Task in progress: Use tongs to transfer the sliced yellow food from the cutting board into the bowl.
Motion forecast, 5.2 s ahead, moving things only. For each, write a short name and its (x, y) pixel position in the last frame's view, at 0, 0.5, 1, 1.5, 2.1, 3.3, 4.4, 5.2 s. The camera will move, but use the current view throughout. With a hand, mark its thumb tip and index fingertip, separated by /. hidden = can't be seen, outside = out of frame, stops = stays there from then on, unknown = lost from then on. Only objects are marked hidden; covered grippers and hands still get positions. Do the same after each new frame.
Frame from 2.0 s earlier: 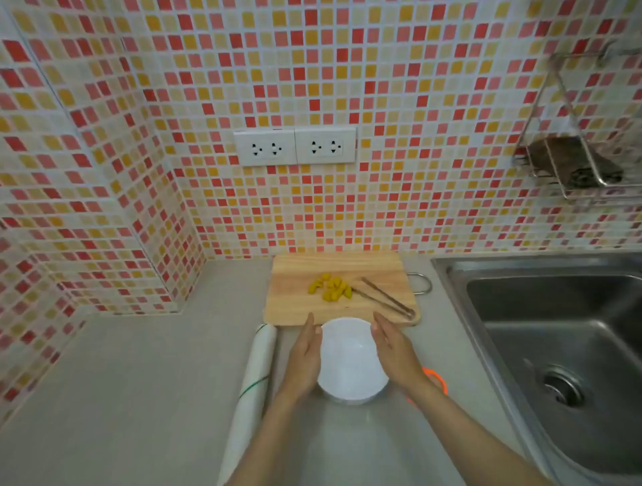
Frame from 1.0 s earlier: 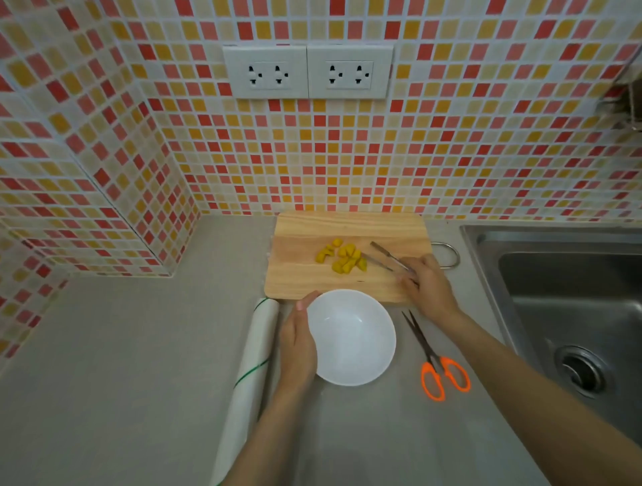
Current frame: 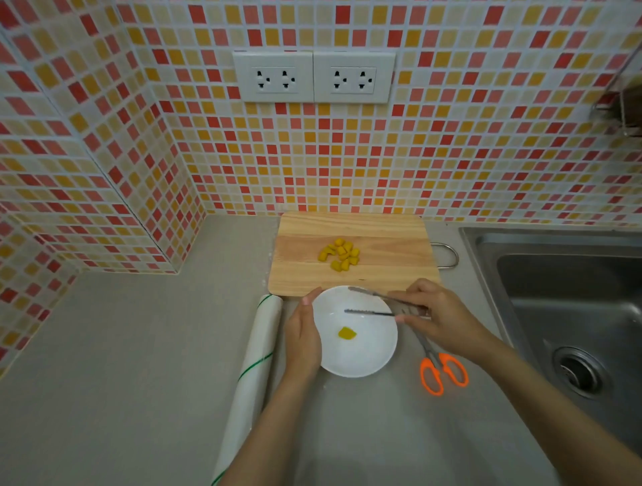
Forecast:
metal tongs: (386, 305) (368, 267) (383, 271) (370, 261) (382, 315) (381, 255) (392, 282) (366, 257)
yellow food slice: hidden hidden hidden (351, 255) (344, 322) (328, 321) stops
right hand: (396, 316)/(385, 289) (374, 275)/(372, 262) (392, 281)/(388, 267) (376, 266)/(375, 256) (392, 323)/(376, 305) (384, 261)/(384, 254) (400, 295)/(396, 272) (374, 262)/(372, 258)

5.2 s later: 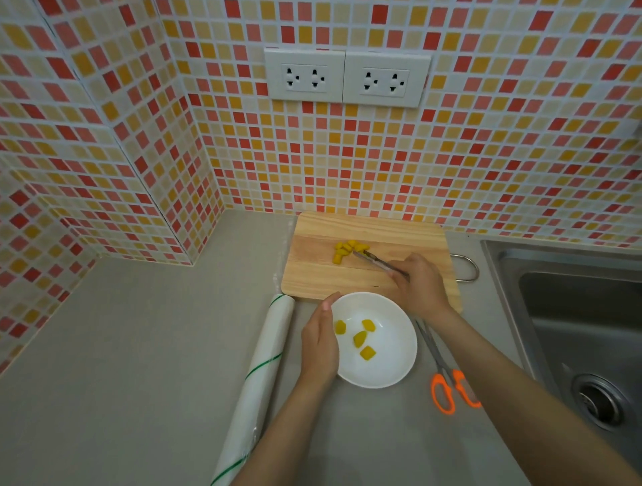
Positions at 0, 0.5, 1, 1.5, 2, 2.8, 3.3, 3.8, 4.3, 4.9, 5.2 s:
metal tongs: (383, 265) (396, 334) (391, 254) (396, 265) (423, 314) (372, 251) (399, 326) (370, 258) (362, 257) (367, 265) (365, 265)
yellow food slice: hidden hidden (364, 245) (372, 252) (392, 342) stops
yellow food slice: hidden hidden hidden hidden hidden (350, 246) (360, 350) stops
right hand: (390, 269)/(388, 265) (403, 341)/(388, 319) (395, 259)/(397, 249) (404, 270)/(400, 263) (434, 329)/(426, 304) (376, 254)/(374, 251) (410, 337)/(396, 316) (376, 263)/(376, 264) (371, 266)/(367, 263) (371, 271)/(372, 274) (375, 268)/(370, 265)

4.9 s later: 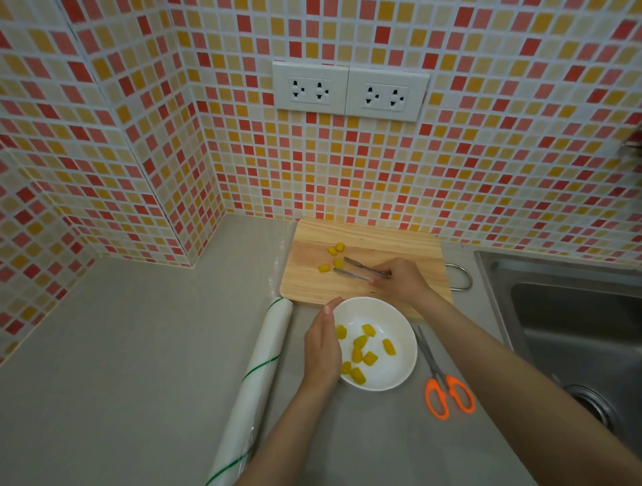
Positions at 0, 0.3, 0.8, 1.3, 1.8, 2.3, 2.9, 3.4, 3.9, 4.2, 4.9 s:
white bowl: (373, 343) (372, 343) (374, 344) (370, 339) (373, 344) (376, 348) (373, 340) (375, 343) (378, 351) (379, 361) (379, 361)
metal tongs: (364, 272) (362, 271) (382, 311) (338, 266) (363, 278) (392, 277) (350, 250) (387, 283) (424, 298) (412, 284) (430, 309)
roll of plastic wrap: (252, 388) (252, 388) (252, 388) (252, 388) (252, 388) (252, 388) (252, 388) (252, 388) (252, 388) (252, 388) (256, 412)
yellow food slice: (338, 263) (340, 264) (343, 351) stops
yellow food slice: (324, 268) (324, 268) (324, 268) (324, 268) (345, 273) (366, 348) (366, 348) (366, 348) hidden hidden hidden
yellow food slice: (340, 246) (340, 246) (340, 246) (340, 246) (340, 246) (340, 246) (335, 243) (356, 267) (369, 361) hidden hidden
left hand: (324, 305)/(347, 298) (324, 306)/(347, 297) (322, 304)/(344, 296) (322, 306)/(343, 295) (322, 304)/(344, 295) (321, 304)/(343, 297) (322, 306)/(343, 298) (322, 305)/(344, 297) (323, 302)/(345, 296) (309, 300)/(325, 289) (255, 367)/(256, 343)
right hand: (368, 277)/(369, 280) (373, 274)/(367, 271) (393, 321)/(384, 301) (346, 274)/(343, 269) (373, 286)/(367, 275) (397, 290)/(394, 278) (359, 258)/(355, 255) (395, 291)/(388, 281) (427, 309)/(427, 299) (415, 293)/(421, 291) (272, 384)/(270, 367)

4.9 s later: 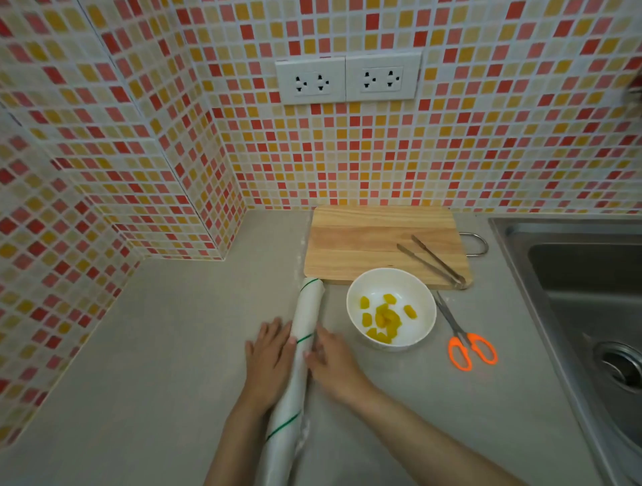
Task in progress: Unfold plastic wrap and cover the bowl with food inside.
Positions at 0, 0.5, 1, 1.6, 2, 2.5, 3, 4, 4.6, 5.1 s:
roll of plastic wrap: (294, 376) (299, 362) (309, 360) (332, 347) (326, 347) (346, 339) (348, 336) (365, 317) (327, 306) (350, 302)
left hand: (289, 338)/(288, 319) (300, 328)/(289, 296) (315, 332)/(304, 294) (341, 315)/(345, 300) (345, 316)/(349, 301) (357, 300)/(373, 296) (360, 298)/(360, 287) (377, 262)/(382, 274) (333, 243)/(348, 247) (370, 254)/(366, 243)
right hand: (306, 348)/(302, 336) (316, 330)/(318, 339) (331, 313)/(327, 320) (359, 278)/(359, 292) (353, 270)/(352, 290) (385, 251)/(369, 270) (414, 230)/(411, 244) (405, 254)/(397, 268) (410, 364)/(424, 368) (389, 251)/(375, 267)

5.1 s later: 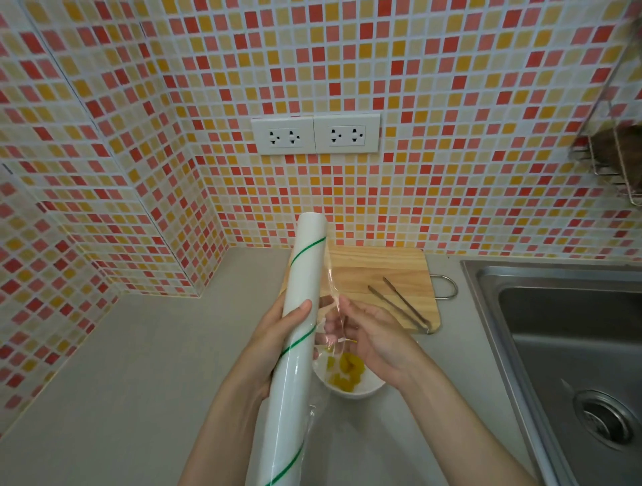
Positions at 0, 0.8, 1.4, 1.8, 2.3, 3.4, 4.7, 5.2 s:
roll of plastic wrap: (295, 351) (315, 365) (285, 357) (280, 353) (291, 354) (289, 372) (291, 380) (292, 377)
left hand: (315, 303)/(319, 290) (321, 308)/(347, 327) (286, 287)/(320, 292) (294, 292)/(331, 305) (307, 305)/(308, 296) (299, 320)/(300, 292) (305, 333)/(304, 309) (305, 332)/(304, 310)
right hand: (334, 301)/(323, 316) (371, 301)/(365, 310) (322, 422)/(339, 416) (351, 406)/(333, 392) (360, 290)/(348, 303) (398, 315)/(391, 314) (383, 331)/(380, 305) (386, 330)/(384, 344)

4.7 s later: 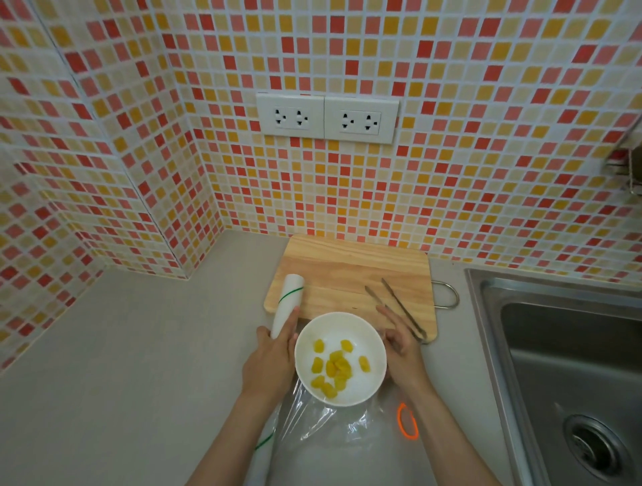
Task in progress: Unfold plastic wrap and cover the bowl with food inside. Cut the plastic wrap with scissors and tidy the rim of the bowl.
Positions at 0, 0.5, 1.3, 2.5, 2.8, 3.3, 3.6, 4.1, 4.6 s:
roll of plastic wrap: (273, 379) (274, 376) (275, 375) (268, 371) (265, 369) (250, 360) stops
orange-handled scissors: (406, 413) (406, 413) (406, 413) (406, 413) (406, 413) (406, 413) (406, 413) (410, 397) (409, 395)
left hand: (293, 331)/(294, 305) (293, 330)/(295, 306) (295, 335)/(294, 310) (288, 326)/(284, 300) (288, 325)/(268, 296) (264, 330)/(261, 297) (265, 336)/(253, 298) (265, 327)/(256, 293) (259, 329)/(252, 296)
right hand: (376, 337)/(375, 309) (379, 335)/(375, 351) (423, 336)/(419, 320) (326, 399)/(356, 306) (326, 398)/(356, 308) (326, 397)/(356, 307) (328, 397)/(356, 306) (416, 400)/(428, 395) (411, 401)/(407, 387)

